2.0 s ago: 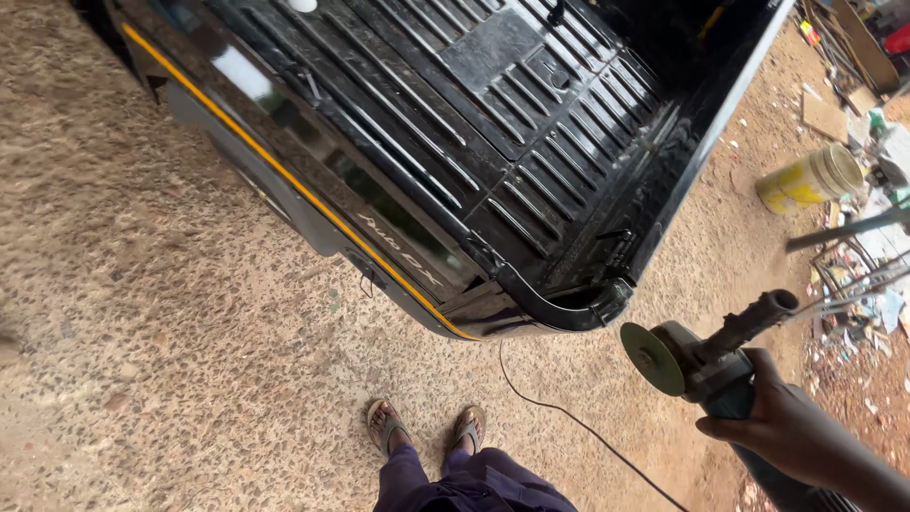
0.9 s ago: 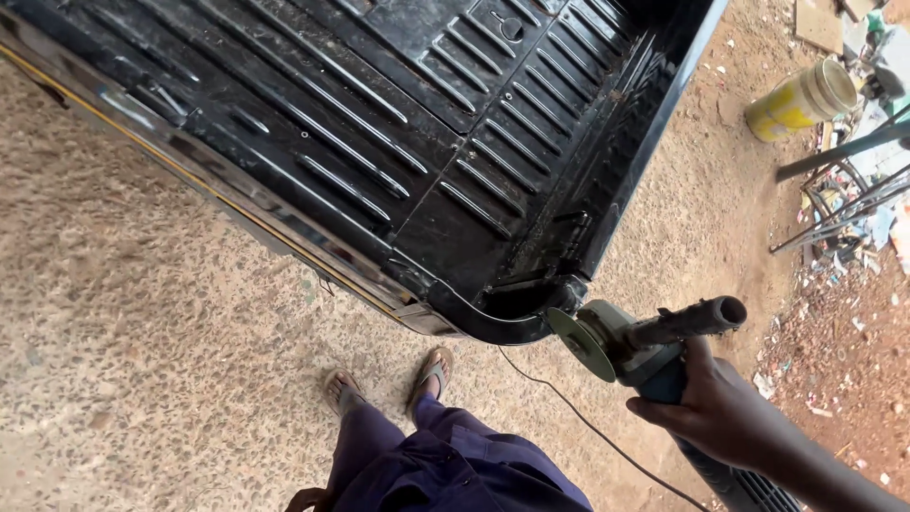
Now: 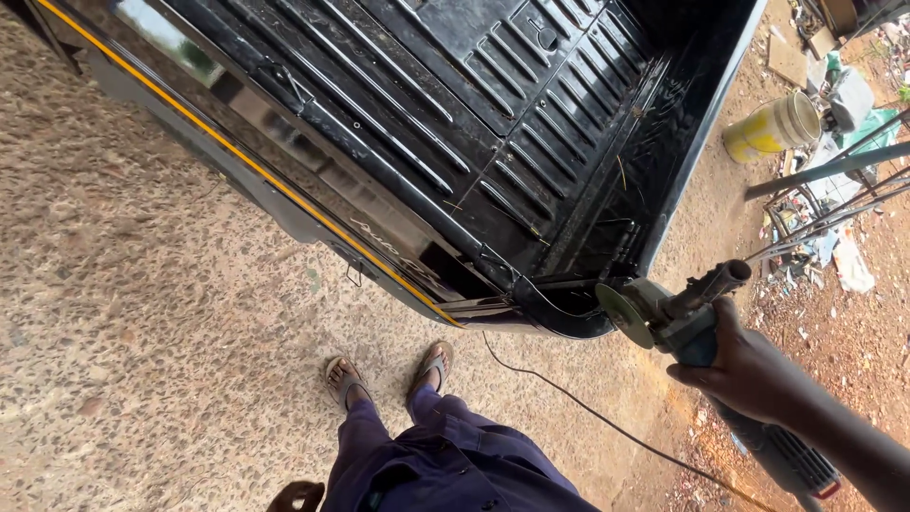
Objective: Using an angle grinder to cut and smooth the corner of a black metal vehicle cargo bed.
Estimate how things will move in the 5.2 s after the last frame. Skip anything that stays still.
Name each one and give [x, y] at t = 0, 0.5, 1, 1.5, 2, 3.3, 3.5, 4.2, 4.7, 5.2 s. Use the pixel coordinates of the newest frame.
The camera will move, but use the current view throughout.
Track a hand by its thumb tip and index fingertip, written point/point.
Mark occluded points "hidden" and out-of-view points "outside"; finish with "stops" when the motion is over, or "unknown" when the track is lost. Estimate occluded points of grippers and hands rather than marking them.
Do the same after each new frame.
angle grinder with green disc and pipe handle: [694, 344] [695, 366] [693, 359] [697, 360] [700, 374] [704, 436] [703, 410] [707, 317] [687, 294] [686, 296]
left hand: [324, 478]/[316, 479] [520, 365]/[536, 323] [514, 369]/[535, 320] [507, 370]/[531, 324] [507, 373]/[529, 322] [532, 386]/[529, 320] [527, 372]/[522, 321] [548, 347]/[544, 316] [540, 340]/[531, 326] [539, 342]/[531, 327]
right hand: [666, 370]/[705, 310] [672, 394]/[707, 332] [664, 383]/[695, 322] [670, 384]/[703, 308] [675, 401]/[702, 332] [678, 440]/[699, 395] [679, 416]/[696, 366] [687, 351]/[697, 290] [668, 330]/[672, 280] [670, 334]/[670, 280]

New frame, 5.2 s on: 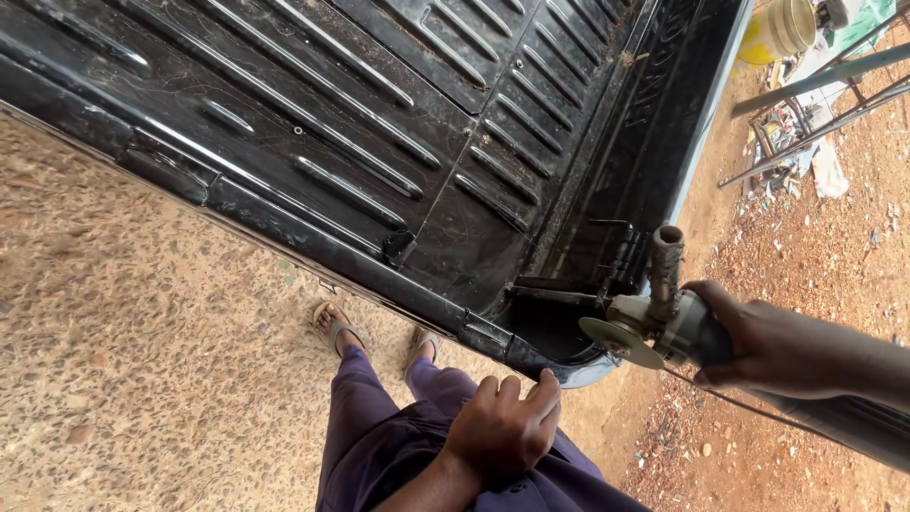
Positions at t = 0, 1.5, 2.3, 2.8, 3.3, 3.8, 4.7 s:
angle grinder with green disc and pipe handle: [704, 331] [738, 345] [721, 348] [705, 351] [703, 335] [699, 330] [658, 305]
right hand: [688, 379]/[684, 306] [714, 389]/[726, 304] [698, 386]/[692, 313] [694, 391]/[675, 311] [689, 377]/[682, 304] [687, 373]/[676, 306] [739, 298]/[727, 291]

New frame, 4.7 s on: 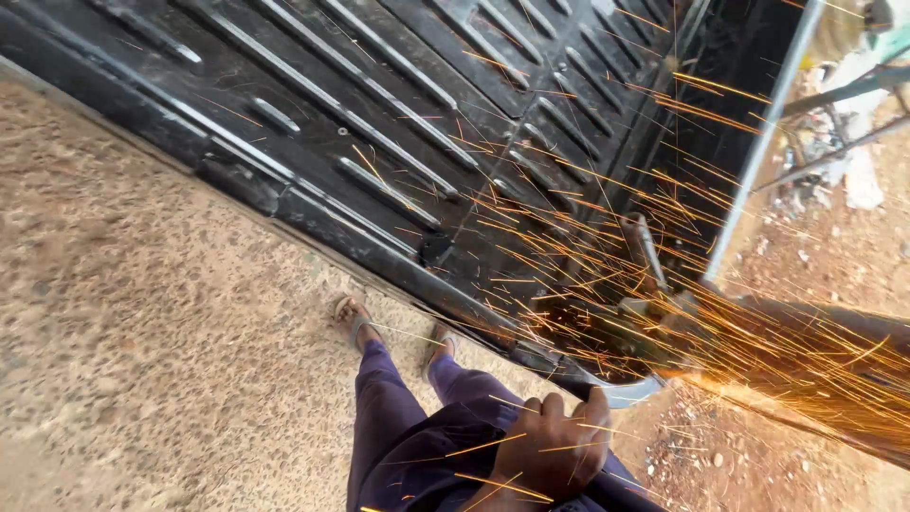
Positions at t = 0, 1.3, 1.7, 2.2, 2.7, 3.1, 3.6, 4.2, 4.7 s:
angle grinder with green disc and pipe handle: [704, 330] [806, 447] [799, 431] [802, 427] [795, 366] [793, 353] [794, 354] [749, 312] [718, 292]
left hand: [598, 429]/[592, 404] [567, 424]/[583, 420] [563, 434]/[577, 427] [574, 421]/[594, 408] [590, 425]/[600, 404] stops
right hand: [795, 330]/[778, 320] [782, 447]/[776, 424] [779, 432]/[772, 406] [783, 433]/[793, 389] [767, 405]/[778, 340] [769, 392]/[775, 330] [767, 393]/[779, 330] [741, 353]/[727, 281] [725, 277]/[724, 281]

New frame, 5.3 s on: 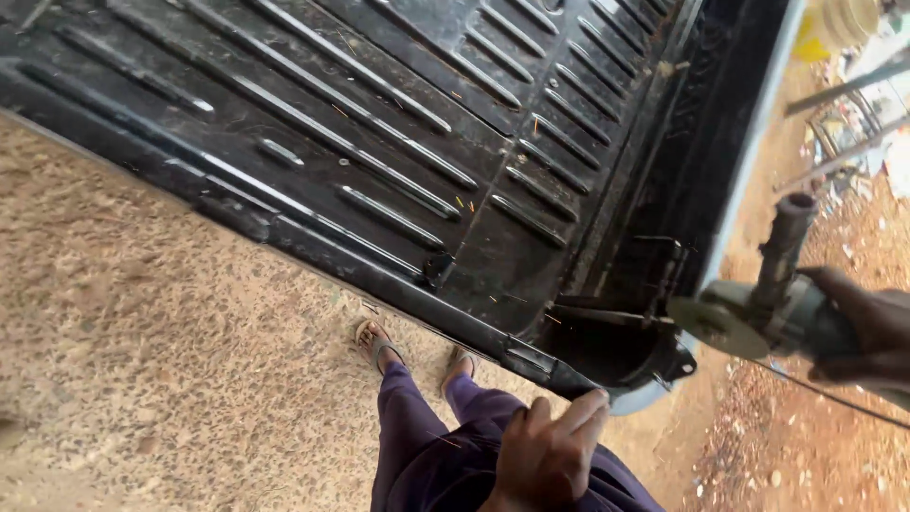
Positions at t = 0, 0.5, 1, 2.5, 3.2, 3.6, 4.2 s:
angle grinder with green disc and pipe handle: [815, 321] [848, 350] [863, 356] [775, 311] [774, 316] [709, 298] [872, 355]
left hand: [588, 432]/[599, 405] [603, 430]/[603, 407] [599, 420]/[602, 410] [594, 420]/[605, 409] [596, 417]/[600, 414] [595, 425]/[608, 410] [610, 422]/[619, 408]
right hand: [817, 383]/[794, 285] [817, 396]/[829, 308] [828, 396]/[824, 306] [762, 354]/[747, 277] [760, 362]/[744, 277] [745, 336]/[711, 256] [827, 382]/[840, 332]

